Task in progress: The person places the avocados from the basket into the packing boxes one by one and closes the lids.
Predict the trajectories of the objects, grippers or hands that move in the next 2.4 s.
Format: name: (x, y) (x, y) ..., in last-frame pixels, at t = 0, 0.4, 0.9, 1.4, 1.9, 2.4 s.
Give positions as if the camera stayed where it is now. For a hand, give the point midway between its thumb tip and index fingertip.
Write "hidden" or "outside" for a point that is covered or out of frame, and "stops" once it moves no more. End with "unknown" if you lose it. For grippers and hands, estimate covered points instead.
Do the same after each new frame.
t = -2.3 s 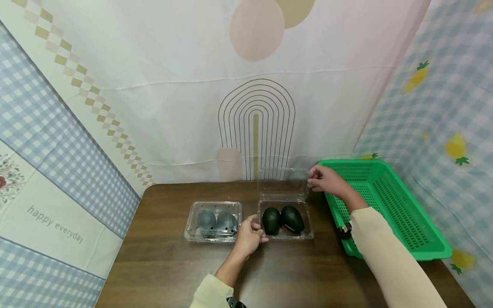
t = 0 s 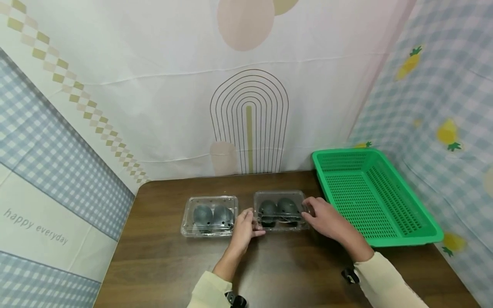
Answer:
right hand: (304, 208) (304, 212) (307, 212) (311, 216) (310, 217) unknown

